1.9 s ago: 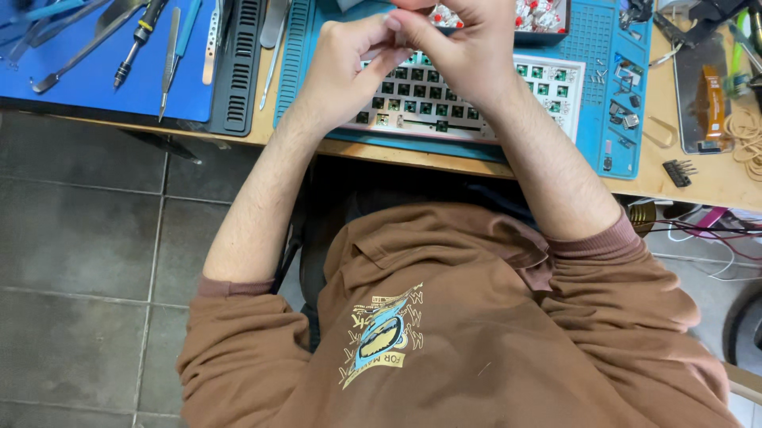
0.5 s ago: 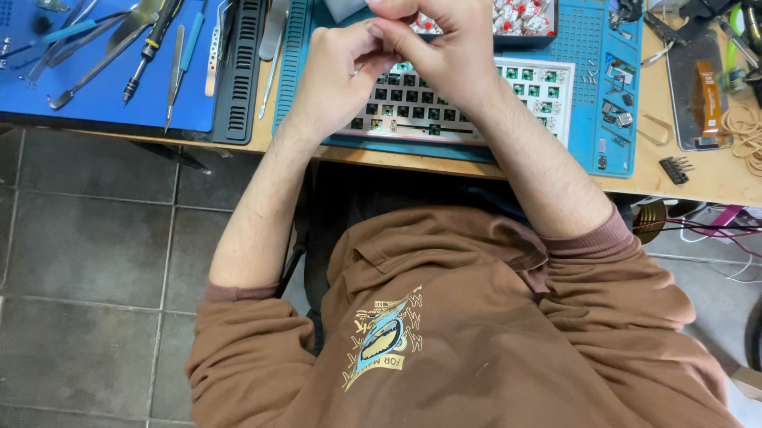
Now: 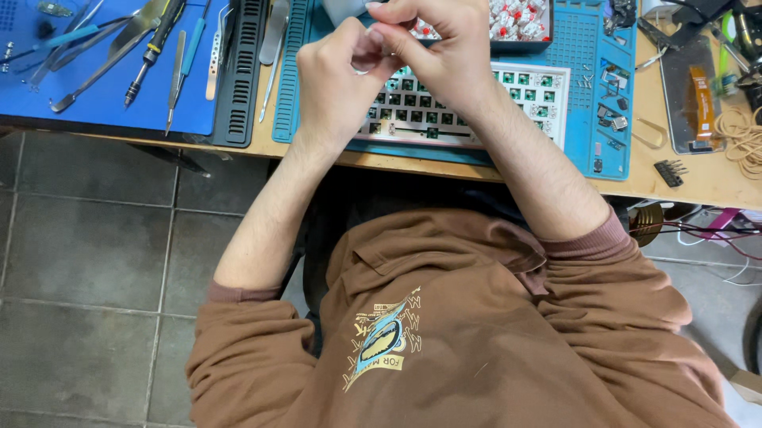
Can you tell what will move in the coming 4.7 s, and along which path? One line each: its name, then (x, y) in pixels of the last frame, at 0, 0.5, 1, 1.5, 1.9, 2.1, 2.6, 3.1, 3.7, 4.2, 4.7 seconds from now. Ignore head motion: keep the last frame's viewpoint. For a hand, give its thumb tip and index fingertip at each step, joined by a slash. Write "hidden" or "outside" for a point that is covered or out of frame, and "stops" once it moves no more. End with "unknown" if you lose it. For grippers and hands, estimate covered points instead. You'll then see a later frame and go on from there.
silver precision screwdriver with black cap: hidden hidden (385, 47) (387, 48) (616, 50) (676, 95) (714, 115) (717, 116) (703, 116) (711, 110) (723, 115)
small metal screwdriver bit: hidden hidden hidden hidden (562, 74) (614, 109) (658, 130) (658, 128) (648, 128) (650, 124) (663, 126)
left hand: (401, 46)/(366, 60) (398, 57)/(403, 48) (381, 90)/(376, 84) (385, 83)/(374, 80) (378, 81)/(367, 81) (357, 80)/(367, 79) (362, 73)/(337, 82) (361, 81)/(352, 79) (366, 87)/(361, 79) (481, 75)/(470, 83) (561, 71)/(546, 79)
right hand: (373, 23)/(374, 13) (372, 26)/(375, 17) (381, 35)/(367, 12) (399, 36)/(371, 12) (624, 42)/(682, 11) (685, 90)/(755, 69) (719, 103)/outside (724, 105)/outside (718, 101)/outside (728, 93)/outside (728, 106)/outside

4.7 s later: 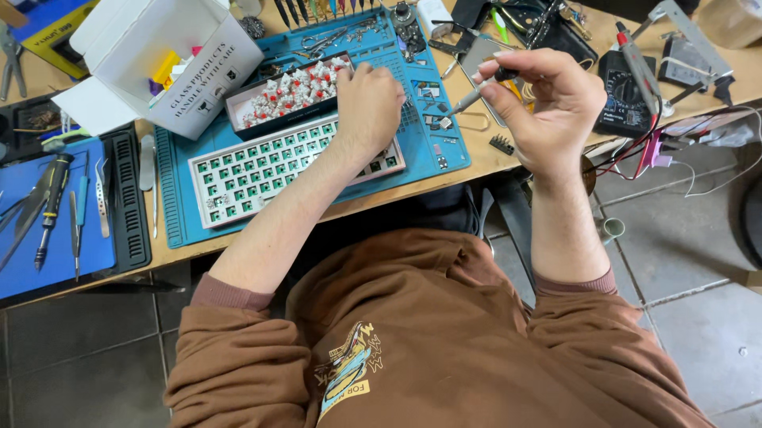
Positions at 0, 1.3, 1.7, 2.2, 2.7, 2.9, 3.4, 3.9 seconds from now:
silver precision screwdriver with black cap: (479, 92) (287, 166) (287, 170) (275, 169) hidden hidden hidden hidden
left hand: (402, 93)/(397, 102) (224, 157)/(228, 150) (234, 162)/(238, 153) (294, 183)/(294, 167) (301, 182)/(297, 181) (310, 175)/(298, 180) (311, 178)/(301, 182) (302, 184)/(310, 181)
right hand: (480, 83)/(504, 60) (283, 165)/(282, 149) (284, 168)/(287, 149) (270, 175)/(268, 160) (284, 174)/(281, 162) (294, 177)/(282, 164) (290, 178)/(286, 165) (277, 185)/(281, 155)

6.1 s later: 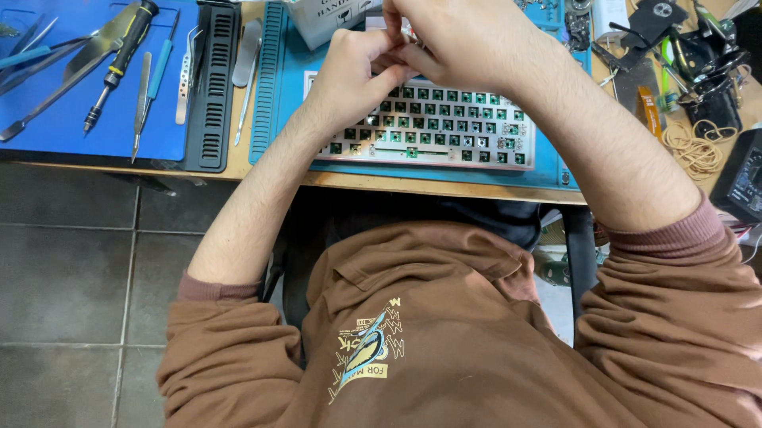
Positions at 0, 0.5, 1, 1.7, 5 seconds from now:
silver precision screwdriver with black cap: hidden hidden (442, 29) (422, 59) (481, 60)
left hand: (411, 68)/(406, 66) (350, 3)/(418, 54) (401, 87)/(402, 101) (394, 71)/(398, 54) (385, 28)/(399, 20)

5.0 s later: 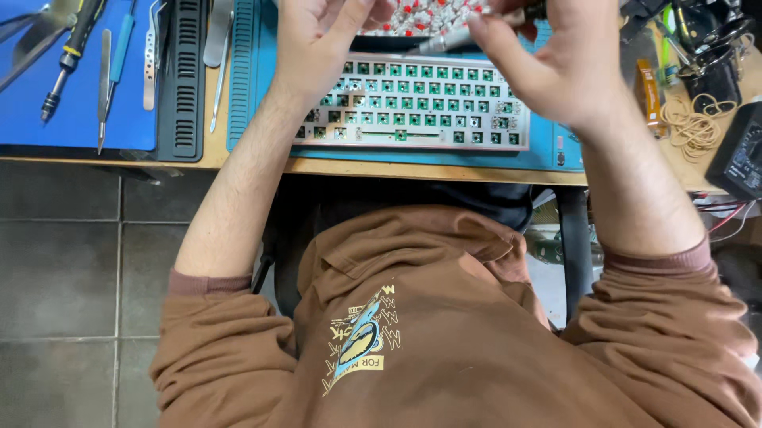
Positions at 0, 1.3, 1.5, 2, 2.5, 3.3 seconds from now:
silver precision screwdriver with black cap: (474, 31) (546, 245) (594, 240) (632, 203) (636, 165) (622, 164)
small metal screwdriver bit: (411, 51) (522, 194) (559, 234) hidden hidden hidden
left hand: outside (515, 194)/(514, 197) (557, 234)/(552, 234) (557, 210)/(555, 213) (603, 160)/(634, 145) (583, 155)/(611, 135)
right hand: (480, 13)/(498, 12) (553, 250)/(539, 247) (562, 242)/(577, 219) (613, 191)/(619, 182) (622, 150)/(627, 145) (608, 156)/(614, 147)

